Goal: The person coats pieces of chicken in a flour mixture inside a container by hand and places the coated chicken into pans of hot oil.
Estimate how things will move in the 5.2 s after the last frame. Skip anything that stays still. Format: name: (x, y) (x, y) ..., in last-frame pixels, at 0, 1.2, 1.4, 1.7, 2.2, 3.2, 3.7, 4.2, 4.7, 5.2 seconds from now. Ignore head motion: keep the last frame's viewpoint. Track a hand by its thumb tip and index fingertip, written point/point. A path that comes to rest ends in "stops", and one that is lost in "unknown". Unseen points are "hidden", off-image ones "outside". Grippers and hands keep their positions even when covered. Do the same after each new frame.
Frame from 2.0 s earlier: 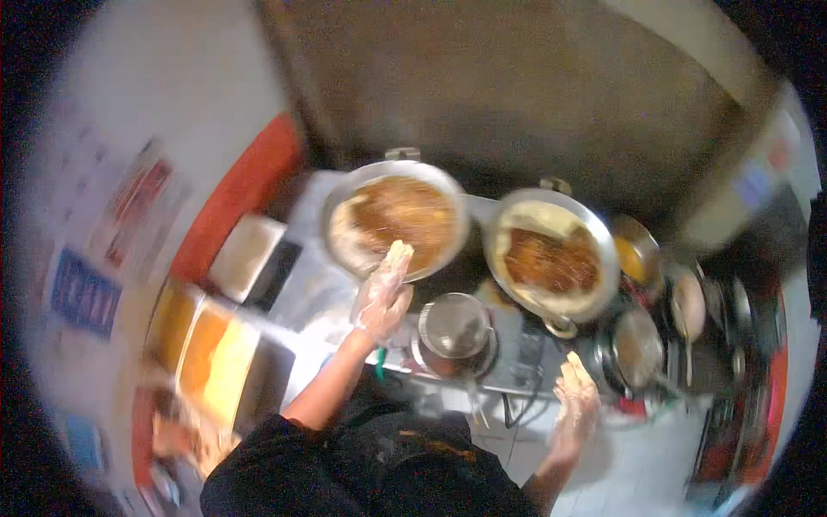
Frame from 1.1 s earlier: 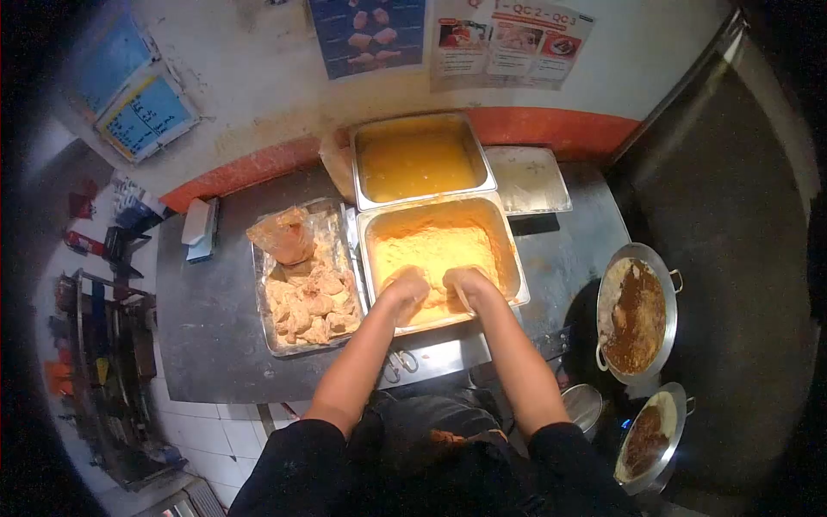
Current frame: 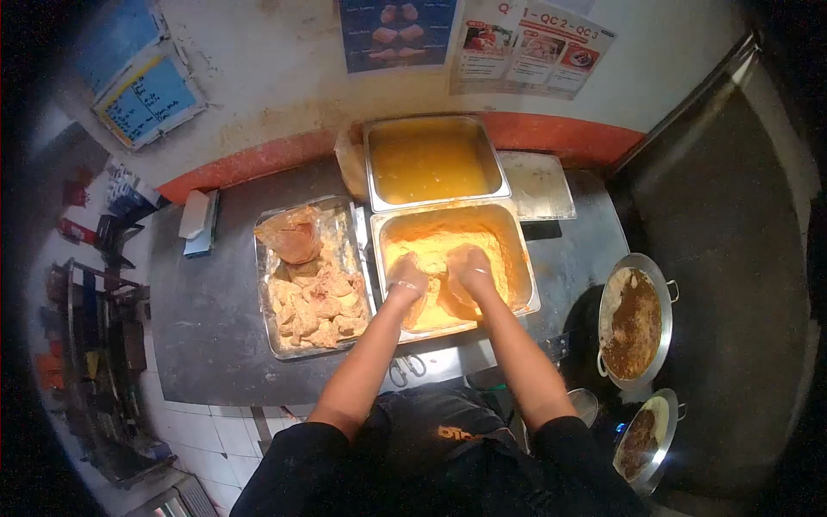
flour-coated chicken piece: (435, 265) (473, 275) (474, 275) (484, 256) (476, 284) (473, 267) (509, 247) (710, 332) (669, 429) (657, 428)
left hand: (416, 271)/(412, 260) (417, 266)/(413, 249) (416, 266)/(411, 250) (416, 263)/(412, 246) (417, 267)/(415, 250) (413, 269)/(412, 255) (416, 264)/(414, 252) (410, 257)/(412, 237) (413, 262)/(420, 235) (412, 302)/(416, 271)
right hand: (450, 263)/(456, 258) (492, 275)/(493, 268) (493, 274)/(496, 265) (504, 247)/(504, 242) (494, 278)/(493, 271) (488, 273)/(495, 260) (534, 247)/(530, 228) (724, 350)/(728, 318) (680, 426)/(682, 425) (673, 421)/(677, 419)

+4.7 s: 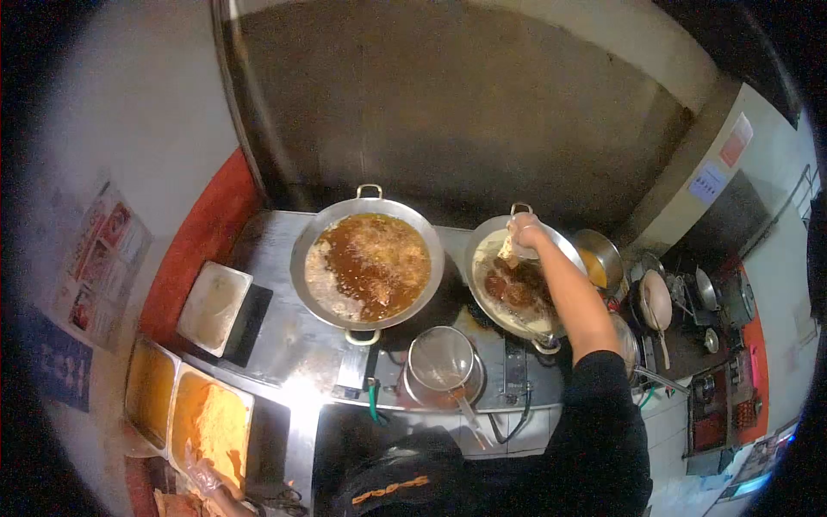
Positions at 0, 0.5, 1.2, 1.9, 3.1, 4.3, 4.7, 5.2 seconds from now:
handful of raw chicken: hidden hidden hidden hidden outside (189, 513) (196, 509) (179, 504)
left hand: (200, 458)/(185, 441) (215, 481)/(198, 465) outside outside outside outside outside outside
right hand: (513, 235)/(515, 231) (517, 233)/(518, 225) outside outside outside (192, 512)/(185, 506) (200, 510)/(196, 502) (187, 507)/(181, 498)

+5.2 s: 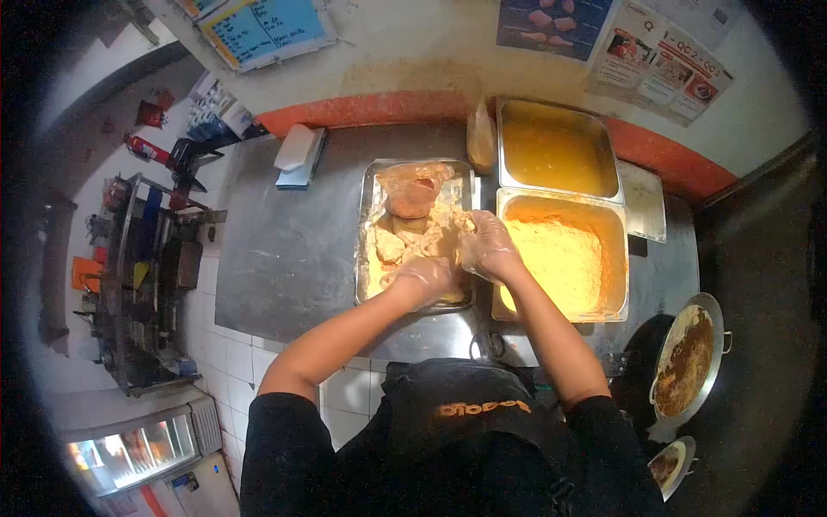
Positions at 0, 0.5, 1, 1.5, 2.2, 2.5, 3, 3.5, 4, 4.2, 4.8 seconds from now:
handful of raw chicken: (463, 227) (461, 223) (522, 181) (552, 161) (565, 133) (566, 157) (569, 249) (577, 269) stops
raw chicken piece: (388, 244) (381, 240) (487, 191) (523, 163) (556, 138) (551, 148) (545, 256) (532, 261) stops
left hand: (441, 280)/(437, 276) (390, 259)/(385, 252) (488, 179)/(476, 168) (540, 147)/(535, 146) (565, 127)/(552, 126) (560, 143)/(547, 144) (550, 243)/(544, 238) (383, 238)/(375, 235) (399, 236)/(390, 232) (390, 243)/(375, 224) (378, 247)/(377, 239)
right hand: (461, 238)/(463, 222) (472, 227)/(475, 211) (539, 176)/(531, 165) (561, 157)/(560, 154) (583, 130)/(584, 125) (578, 143)/(575, 142) (585, 235)/(580, 220) (454, 246)/(450, 237) (432, 251)/(434, 242) (433, 253)/(436, 240) (429, 240)/(431, 238)

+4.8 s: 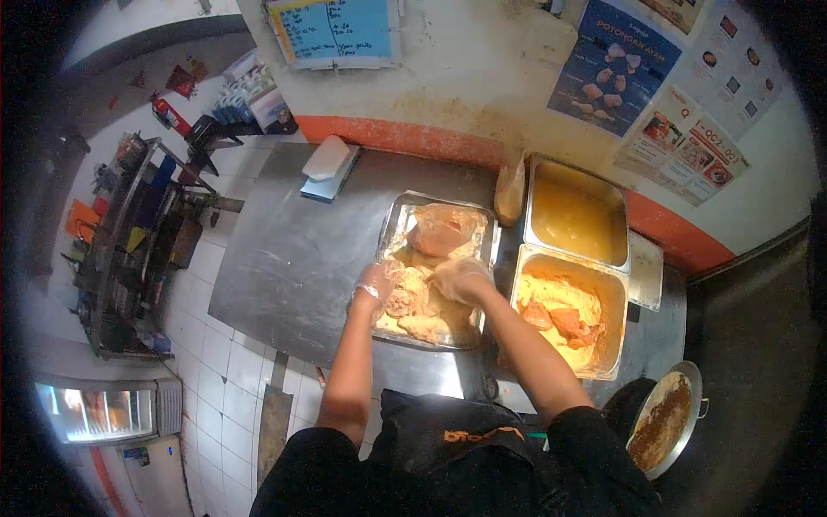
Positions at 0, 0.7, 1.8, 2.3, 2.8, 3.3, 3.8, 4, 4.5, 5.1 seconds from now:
handful of raw chicken: (442, 278) (461, 274) (561, 227) (573, 234) (583, 220) (573, 306) (556, 294) stops
raw chicken piece: (392, 273) (399, 272) (537, 234) (553, 224) (565, 216) (552, 309) (558, 319) stops
handful of raw chicken: hidden hidden hidden hidden hidden hidden hidden hidden (445, 269) (463, 272)
left hand: (395, 276)/(395, 268) (407, 274)/(398, 263) (558, 244)/(555, 222) (564, 224)/(561, 222) (576, 207)/(570, 204) (570, 292)/(572, 280) (428, 276)/(429, 269) (427, 268)/(419, 263) (434, 284)/(428, 286) (440, 289)/(441, 283)
right hand: (449, 281)/(450, 279) (461, 280)/(464, 278) (578, 232)/(583, 223) (585, 230)/(584, 227) (605, 214)/(608, 211) (595, 286)/(596, 278) (525, 308)/(521, 290) (455, 280)/(457, 272) (442, 272)/(443, 270) (465, 274)/(470, 269)

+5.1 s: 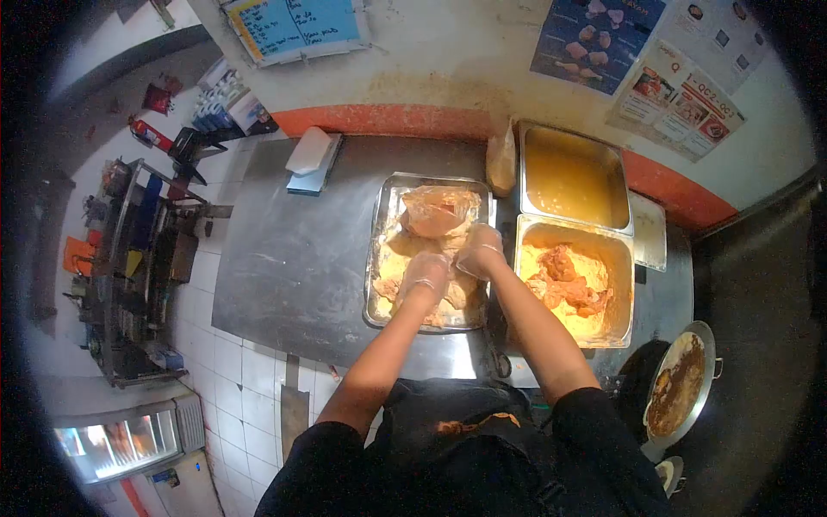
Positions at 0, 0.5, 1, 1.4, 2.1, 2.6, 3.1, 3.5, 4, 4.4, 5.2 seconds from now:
handful of raw chicken: (461, 249) (481, 235) (580, 180) (581, 185) (583, 193) (588, 272) (589, 265) stops
raw chicken piece: (426, 269) (436, 254) (561, 176) (559, 179) (556, 183) (551, 266) (561, 263) stops
handful of raw chicken: hidden hidden hidden hidden hidden hidden (467, 279) (458, 281) (471, 265) (550, 238) (588, 195)
raw chicken piece: hidden hidden hidden hidden hidden hidden (438, 299) (428, 300) (433, 292) (432, 291) (531, 216)
left hand: (439, 270)/(440, 264) (440, 262)/(438, 240) (581, 167)/(579, 151) (554, 190)/(546, 183) (580, 175)/(574, 169) (565, 242)/(568, 230) (422, 299)/(424, 289) (438, 313)/(432, 297) (438, 300)/(436, 290) (429, 285)/(426, 278) (564, 187)/(560, 186)
right hand: (464, 252)/(468, 246) (498, 231)/(502, 224) (596, 177)/(600, 174) (579, 194)/(584, 194) (606, 183)/(608, 190) (613, 252)/(613, 244) (496, 284)/(490, 271) (473, 280)/(480, 262) (472, 267)/(473, 256) (559, 235)/(559, 222) (589, 193)/(590, 188)

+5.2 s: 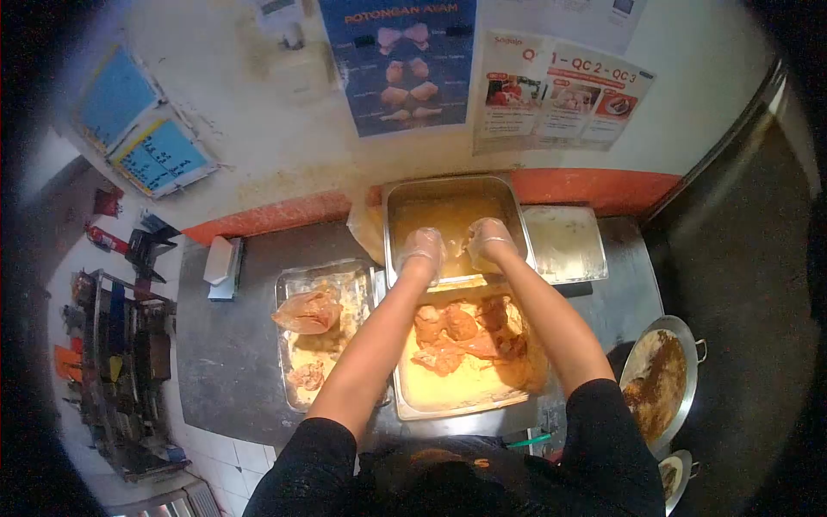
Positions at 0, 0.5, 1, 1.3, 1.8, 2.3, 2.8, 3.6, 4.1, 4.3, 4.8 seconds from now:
handful of raw chicken: (472, 242) (470, 228) (487, 246) (494, 330) (477, 378) (477, 378) (483, 371) (490, 363) (490, 357) (481, 334) (474, 359)
raw chicken piece: (398, 292) (449, 225) (436, 243) (464, 342) (439, 367) (439, 367) (449, 368) (454, 375) (461, 380) (467, 381) (450, 378)
left hand: (435, 246)/(433, 245) (439, 225)/(439, 222) (432, 252)/(433, 249) (458, 349)/(461, 339) (389, 377)/(391, 352) (431, 327)/(430, 321) (442, 340)/(452, 336) (442, 337)/(438, 337) (438, 328)/(450, 332) (433, 329)/(439, 331) (437, 320)/(433, 323)
right hand: (472, 239)/(473, 233) (474, 219)/(475, 212) (494, 244)/(495, 233) (509, 326)/(510, 309) (509, 343)/(514, 331) (489, 299)/(488, 303) (487, 329)/(493, 331) (495, 336)/(501, 335) (492, 321)/(486, 325) (492, 328)/(491, 323) (481, 318)/(482, 320)

